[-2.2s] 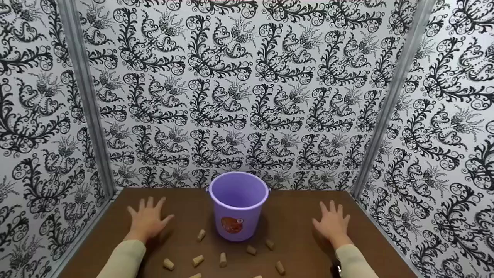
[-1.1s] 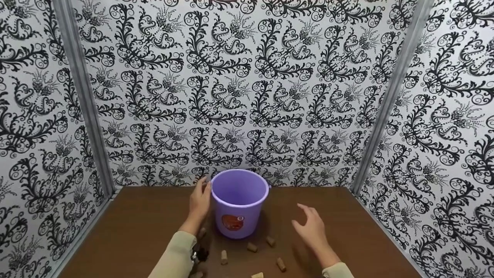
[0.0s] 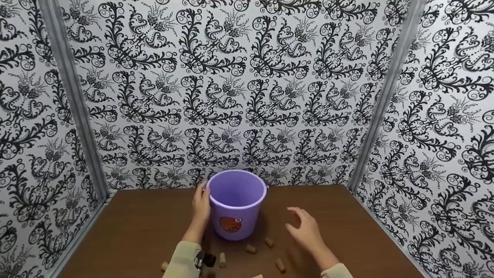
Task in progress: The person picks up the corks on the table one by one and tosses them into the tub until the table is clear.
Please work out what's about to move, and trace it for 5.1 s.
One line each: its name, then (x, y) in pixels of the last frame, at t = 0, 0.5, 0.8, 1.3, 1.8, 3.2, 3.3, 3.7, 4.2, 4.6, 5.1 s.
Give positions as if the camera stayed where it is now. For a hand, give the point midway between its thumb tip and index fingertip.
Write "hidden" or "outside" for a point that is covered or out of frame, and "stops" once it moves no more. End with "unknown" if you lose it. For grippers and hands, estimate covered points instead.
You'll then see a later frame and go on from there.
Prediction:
tan cork: (280, 265) (280, 265) (280, 265) (280, 265) hidden hidden hidden (276, 236) (275, 208) (265, 183) (255, 178)
right hand: (287, 219) (280, 236) (274, 244) (271, 256) (272, 263) (278, 264) (278, 262) (278, 241) (276, 215) (265, 192) (255, 184)

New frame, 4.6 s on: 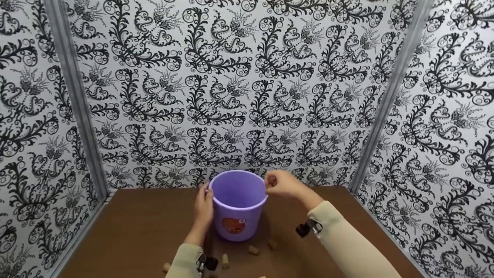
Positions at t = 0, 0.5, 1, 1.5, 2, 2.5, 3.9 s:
tan cork: (269, 185) (259, 180) (253, 180) (247, 177) hidden hidden hidden
right hand: (269, 194) (258, 185) (254, 186) (247, 183) (248, 179) (266, 180) (274, 225)

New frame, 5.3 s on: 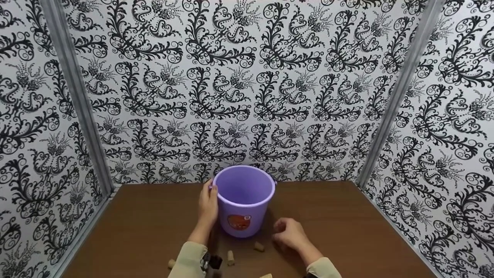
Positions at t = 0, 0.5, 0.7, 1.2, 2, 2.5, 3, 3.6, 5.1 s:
tan cork: (276, 238) (276, 238) (275, 238) (276, 237) (275, 237) (276, 236) (279, 230) (290, 213) (290, 176)
right hand: (277, 236) (275, 240) (275, 241) (275, 242) (277, 240) (277, 240) (280, 233) (291, 217) (290, 178)

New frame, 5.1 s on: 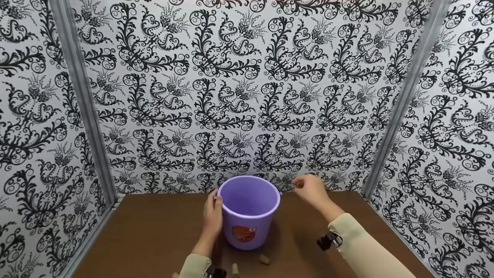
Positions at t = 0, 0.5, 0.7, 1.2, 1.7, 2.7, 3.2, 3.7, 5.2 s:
tan cork: (296, 187) (287, 183) (282, 182) (276, 181) (265, 182) hidden hidden hidden hidden
right hand: (295, 189) (287, 184) (282, 183) (276, 183) (265, 184) (277, 186) (288, 203) (290, 223) (277, 265)

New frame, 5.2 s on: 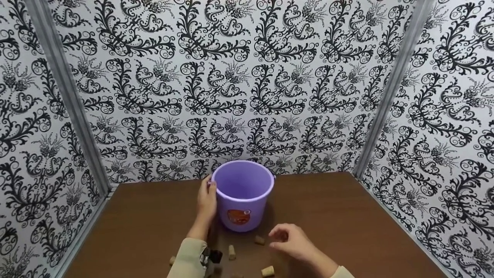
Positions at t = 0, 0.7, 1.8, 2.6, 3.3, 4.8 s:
light tan cork: (268, 271) (268, 271) (267, 272) (266, 271) (266, 270) (279, 240)
right hand: (272, 244) (267, 254) (261, 269) (264, 274) (264, 275) (278, 242)

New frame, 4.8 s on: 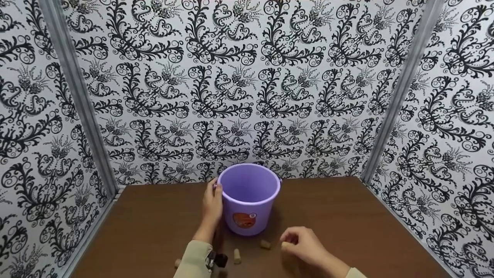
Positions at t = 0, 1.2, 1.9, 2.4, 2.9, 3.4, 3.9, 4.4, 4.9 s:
light tan cork: (286, 245) (295, 191) (281, 170) (262, 169) (259, 172) (255, 190) hidden hidden hidden
right hand: (284, 247) (294, 191) (280, 172) (261, 171) (259, 174) (256, 179) (268, 180) (281, 202) (283, 213)

